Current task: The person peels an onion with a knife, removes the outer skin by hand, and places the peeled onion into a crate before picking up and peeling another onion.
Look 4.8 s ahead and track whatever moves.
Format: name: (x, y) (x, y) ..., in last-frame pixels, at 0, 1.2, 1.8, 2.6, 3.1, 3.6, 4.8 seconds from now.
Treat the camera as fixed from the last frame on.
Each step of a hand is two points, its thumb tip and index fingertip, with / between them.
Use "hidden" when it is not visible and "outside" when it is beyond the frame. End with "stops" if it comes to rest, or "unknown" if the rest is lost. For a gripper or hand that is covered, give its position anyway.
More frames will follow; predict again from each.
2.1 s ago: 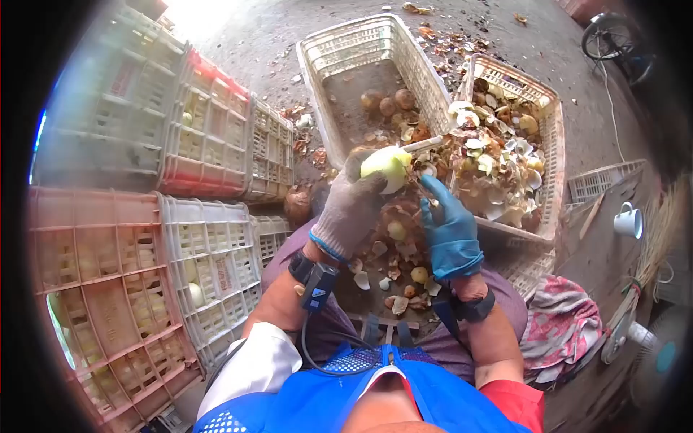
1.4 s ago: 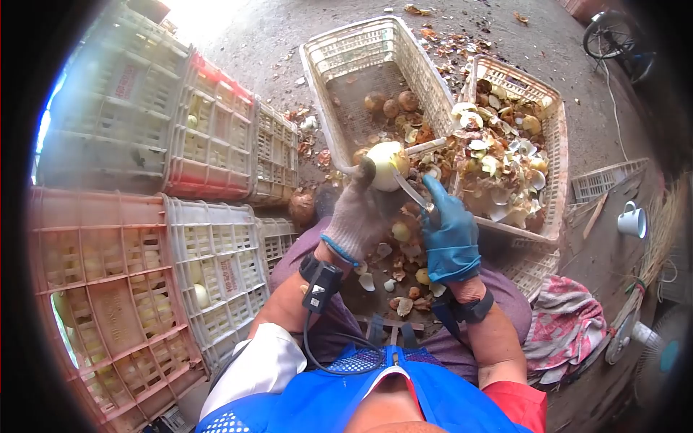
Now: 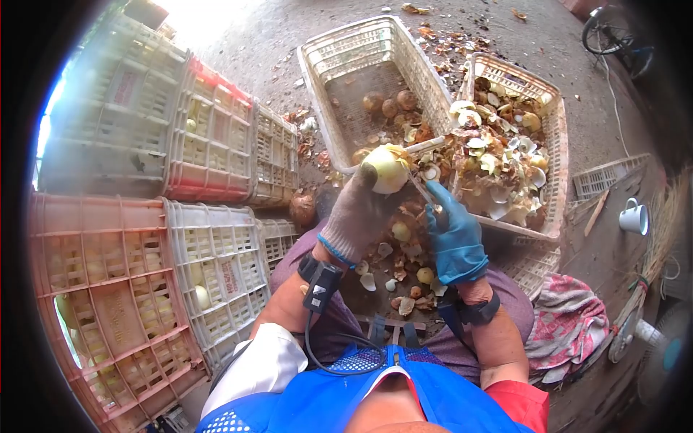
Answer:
curved peeling knife: (423, 192) (428, 197) (430, 200) (437, 203) (443, 201) (435, 203) (435, 203)
left hand: (365, 169)/(389, 150) (396, 183)/(388, 155) (395, 180)/(388, 152) (374, 169)/(388, 151) (392, 182)/(394, 149) (410, 200)/(392, 149) (391, 174)/(395, 147)
right hand: (429, 213)/(434, 184) (433, 213)/(436, 190) stops

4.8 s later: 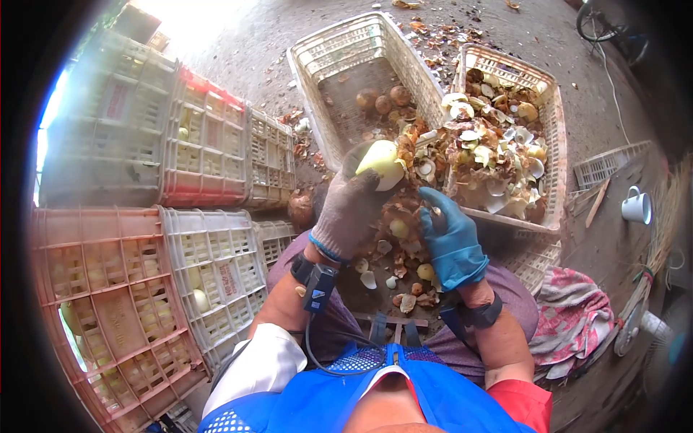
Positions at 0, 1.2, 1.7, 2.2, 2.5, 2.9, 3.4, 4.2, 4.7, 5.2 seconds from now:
pale peeled onion: (381, 165) (413, 193) (395, 175) (390, 182) (371, 179) (324, 203) hidden hidden hidden hidden
curved peeling knife: (424, 199) (473, 160) (419, 188) (428, 188) (466, 165) (475, 161) (463, 164) (452, 181) (411, 163) (430, 128)
left hand: (373, 172)/(380, 144) (398, 195)/(418, 171) (377, 172)/(399, 161) (374, 179)/(393, 160) (325, 162)/(383, 165) (327, 199)/(328, 181) unknown
right hand: (423, 216)/(426, 189) (454, 182)/(461, 175) (436, 210)/(435, 180) (434, 203)/(435, 184) (437, 192)/(435, 181) (444, 195)/(441, 184) (442, 194)/(439, 185) (430, 199)/(418, 205) (402, 168)/(387, 182) (410, 146)/(404, 155)

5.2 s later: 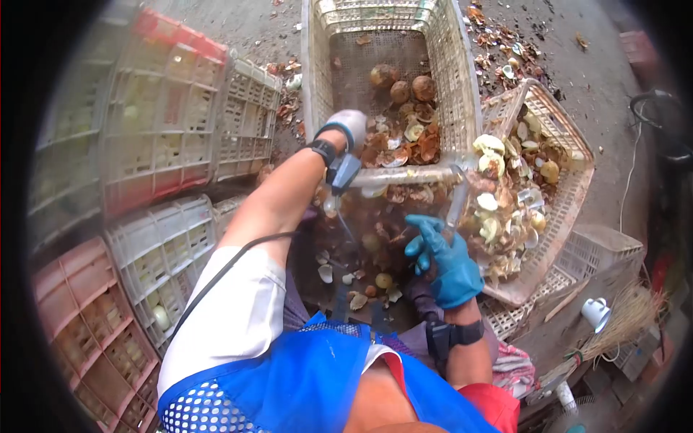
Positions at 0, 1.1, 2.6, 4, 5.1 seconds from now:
curved peeling knife: (456, 206) (492, 248) (381, 299) (424, 276) (417, 293)
large brown-skinned onion: hidden (428, 99) (372, 336) (364, 332) (362, 315)
left hand: (358, 134)/(355, 130) (417, 87)/(426, 63) (386, 332)/(382, 263) (378, 336)/(358, 248) (332, 283)/(378, 236)
right hand: (424, 225)/(411, 220) (451, 264)/(447, 246) (402, 316)/(409, 304) (390, 306)/(388, 287) (401, 307)/(408, 287)

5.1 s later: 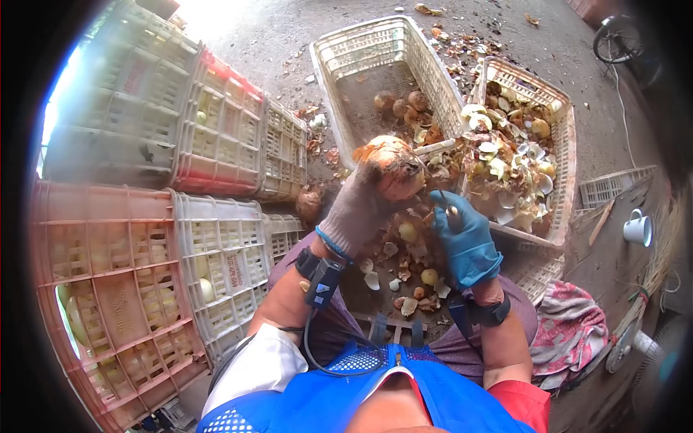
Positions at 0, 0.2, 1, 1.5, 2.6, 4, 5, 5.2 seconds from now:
curved peeling knife: (444, 199) (432, 202) (432, 200) (435, 202) (442, 200) (483, 180) (450, 204) (445, 199)
large brown-skinned onion: (392, 168) (389, 167) (388, 173) (393, 179) (396, 188) (417, 186) (404, 173) (407, 174)
left hand: (367, 160)/(396, 150) (363, 164)/(394, 151) (358, 165)/(391, 153) (394, 186)/(397, 155) (353, 170)/(407, 177) (426, 208)/(419, 161) (417, 196)/(403, 150) (418, 198)/(408, 155)
right hand: (435, 217)/(435, 196) (435, 221)/(434, 195) (444, 217)/(441, 201) (446, 220)/(444, 207) (470, 213)/(463, 187) (479, 194)/(483, 174) (457, 223)/(451, 197) (470, 223)/(460, 190)

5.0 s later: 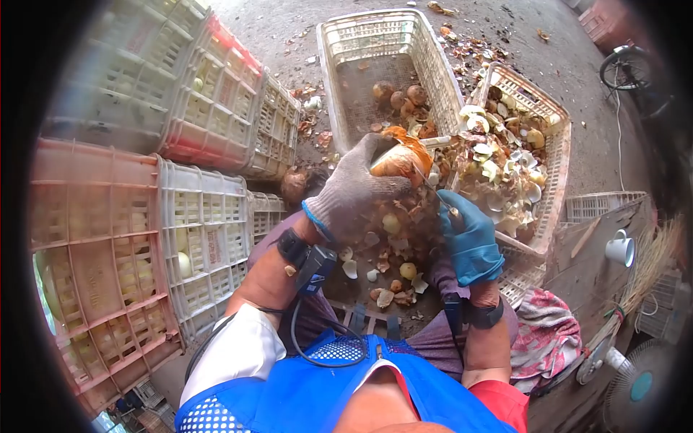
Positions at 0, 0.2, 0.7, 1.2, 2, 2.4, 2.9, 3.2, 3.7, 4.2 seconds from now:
curved peeling knife: (442, 199) (437, 193) (472, 184) (431, 193) (456, 180) (452, 208) (475, 211) (487, 210) (506, 185) (492, 176)
large brown-skinned onion: (402, 162) (405, 164) (398, 180) (396, 172) (401, 176) (422, 200) (436, 198) (434, 198) (415, 170) (430, 183)
left hand: (413, 186)/(402, 139) (415, 189)/(407, 144) (410, 195)/(401, 157) (412, 193)/(403, 153) (409, 198)/(399, 151) (426, 227)/(422, 169) (448, 218)/(435, 172) (445, 220)/(436, 171) (403, 167)/(416, 144) (427, 202)/(417, 152)
right hand: (447, 219)/(444, 192) (459, 220)/(454, 186) (451, 199)/(447, 192) (450, 220)/(447, 186) (430, 200)/(432, 185) (446, 208)/(450, 197) (462, 208)/(470, 201) (477, 204)/(483, 196) (487, 192)/(492, 185) (452, 190)/(450, 179)

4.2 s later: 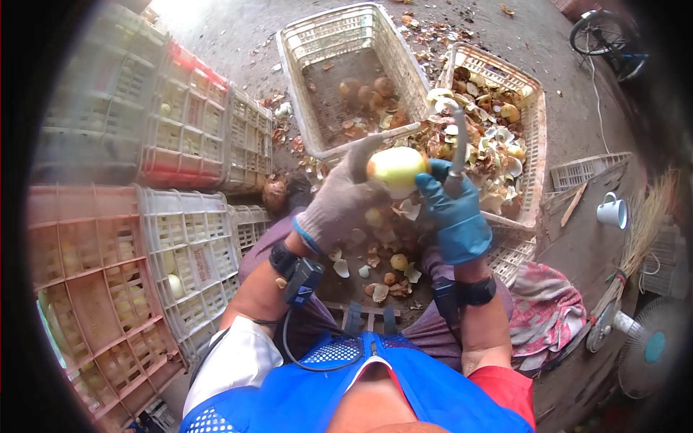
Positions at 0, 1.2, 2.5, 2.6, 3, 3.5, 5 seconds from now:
curved peeling knife: (459, 155) (458, 158) (433, 191) (431, 191) (415, 185) (400, 183) (407, 181)
large brown-skinned onion: (396, 171) (386, 180) (390, 183) (389, 187) (371, 165) (361, 160) (363, 159)
left hand: (393, 190)/(381, 142) (397, 180)/(383, 145) (390, 175)/(390, 153) (392, 175)/(389, 157) (357, 156)/(366, 132) (360, 158)/(351, 127) (384, 170)/(355, 118)
right hand: (418, 175)/(417, 164) (433, 182)/(435, 175) (417, 188)/(422, 178) (416, 189)/(419, 181) (420, 194)/(422, 167) (426, 204)/(421, 167) (427, 208)/(423, 171)

